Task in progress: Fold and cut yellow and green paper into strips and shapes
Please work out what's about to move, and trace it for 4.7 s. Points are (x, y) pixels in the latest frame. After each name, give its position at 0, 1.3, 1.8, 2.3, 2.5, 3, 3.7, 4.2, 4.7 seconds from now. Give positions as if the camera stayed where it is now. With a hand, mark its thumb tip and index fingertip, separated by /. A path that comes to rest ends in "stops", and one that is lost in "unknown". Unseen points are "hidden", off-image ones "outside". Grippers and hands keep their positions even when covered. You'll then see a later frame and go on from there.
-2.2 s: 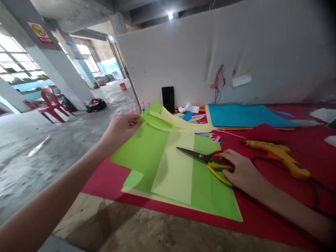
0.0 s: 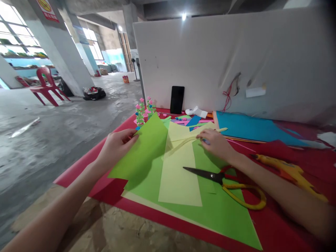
green paper sheet: (144, 150) (145, 150) (144, 151) (150, 152) (151, 149) (151, 154) (151, 156) (150, 154) (153, 152)
pale yellow cut paper strips: (193, 139) (199, 144) stops
left hand: (139, 137)/(139, 135) (137, 138)/(139, 135) (137, 138)/(140, 136) (151, 129)/(154, 129) (157, 119)/(159, 120) (162, 124)/(163, 124) (157, 130)/(158, 129) (148, 134)/(150, 133) (151, 133)/(151, 136)
right hand: (199, 140)/(196, 138) outside outside (193, 199)/(190, 198) outside (204, 219)/(189, 199) (197, 213)/(186, 195) (196, 197)/(192, 196) (187, 179)/(183, 161)

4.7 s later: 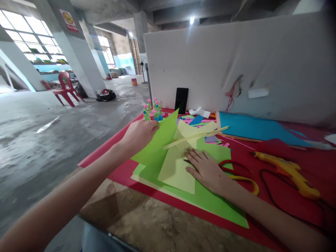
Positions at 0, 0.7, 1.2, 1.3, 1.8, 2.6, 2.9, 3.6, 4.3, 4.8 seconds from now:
green paper sheet: (158, 143) (159, 100) (157, 101) (156, 102) (155, 104) (164, 69) (166, 78) (167, 77) (196, 157) (188, 173)
pale yellow rectangular sheet: (177, 162) (177, 162) (177, 162) (167, 144) (163, 146) (159, 148) (162, 149) (179, 151) stops
left hand: (157, 127)/(156, 130) (162, 69)/(153, 73) (163, 72)/(161, 77) (163, 73)/(158, 78) (159, 76)/(155, 80) (153, 39)/(149, 52) (158, 54)/(154, 65) (150, 62)/(150, 65) (154, 151)/(162, 143) (201, 132)/(208, 140)
right hand: (187, 169)/(184, 155) (190, 167)/(188, 155) (186, 150)/(179, 141) (179, 147)/(171, 135) (160, 139)/(157, 133) (160, 145)/(156, 139) (166, 147)/(161, 141) (201, 126)/(199, 123) (238, 144)/(232, 139) (209, 119)/(203, 119)

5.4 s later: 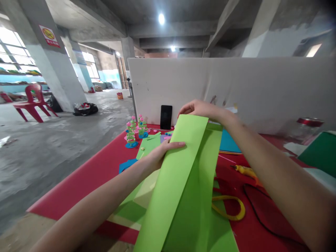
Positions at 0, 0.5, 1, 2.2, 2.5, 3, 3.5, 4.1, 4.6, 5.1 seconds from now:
green paper sheet: (181, 182) (181, 100) (191, 121) (169, 154) (171, 153) (170, 153) (170, 153) (168, 154) (167, 166) (166, 185)
left hand: (186, 144)/(189, 143) (181, 114)/(171, 95) (188, 135)/(186, 115) (179, 142)/(177, 118) (177, 144)/(178, 119) (178, 144)/(178, 119) (177, 143)/(177, 118) (178, 141)/(177, 117) (169, 130)/(166, 134) (168, 155)/(164, 161)
right hand: (182, 119)/(181, 117) (196, 105)/(196, 98) (213, 116)/(211, 107) (207, 133)/(199, 126) (207, 134)/(202, 126) (209, 132)/(201, 126) (208, 134)/(201, 126) (207, 131)/(200, 124) (211, 128)/(210, 126) (207, 150)/(208, 151)

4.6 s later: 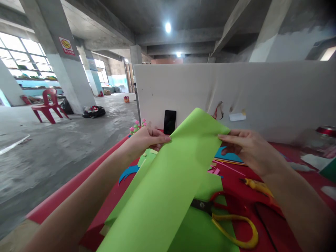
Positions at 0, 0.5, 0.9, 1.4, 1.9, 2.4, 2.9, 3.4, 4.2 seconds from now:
green paper sheet: (168, 178) (166, 199) (154, 231) outside outside outside outside outside (205, 247)
left hand: (171, 139)/(168, 142) (170, 165)/(165, 171) (172, 192)/(163, 196) (179, 220)/(161, 218) (179, 229)/(164, 229) (181, 233)/(164, 231) (181, 235)/(167, 236) (180, 233)/(167, 233) (168, 206)/(163, 218)
right hand: (217, 138)/(216, 136) (212, 162)/(213, 163) (228, 186)/(222, 181) (176, 217)/(174, 217) (223, 218)/(225, 226) (190, 223)/(187, 234) (224, 224)/(228, 236) (195, 219)/(204, 232) (230, 201)/(244, 212)

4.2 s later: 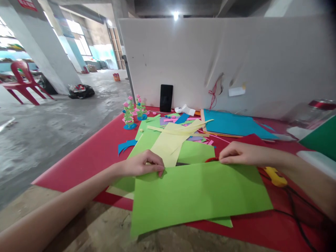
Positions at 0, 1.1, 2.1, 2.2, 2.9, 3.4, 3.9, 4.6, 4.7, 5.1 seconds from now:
green paper sheet: (197, 195) hidden (208, 189) (212, 186) (187, 190) (199, 187) (202, 179) (190, 177) (187, 177) (185, 168)
left hand: (165, 169)/(161, 178) (164, 148)/(168, 148) (163, 160)/(165, 161) (161, 157)/(163, 158) (169, 161)/(170, 162) (162, 155)/(163, 157) (153, 138)/(156, 138) (162, 150)/(161, 153) (161, 149)/(160, 152) (153, 140)/(151, 142)

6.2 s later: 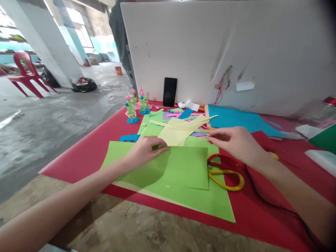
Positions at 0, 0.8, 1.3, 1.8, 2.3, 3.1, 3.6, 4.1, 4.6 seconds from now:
green paper sheet: (160, 165) (178, 180) (173, 173) (173, 171) (174, 169) (182, 171) (202, 164) (211, 167) (181, 162)
left hand: (168, 149)/(166, 150) (167, 150)/(157, 156) (161, 142)/(151, 151) (158, 140)/(148, 148) (159, 140)/(150, 147) (163, 146)/(164, 147) (156, 136)/(156, 138) (169, 154)/(171, 148) (172, 170)/(172, 170)
right hand: (209, 142)/(206, 142) (174, 153)/(171, 156) (188, 152)/(186, 156) (222, 153)/(223, 156) (189, 153)/(190, 157) (192, 151)/(206, 158) unknown

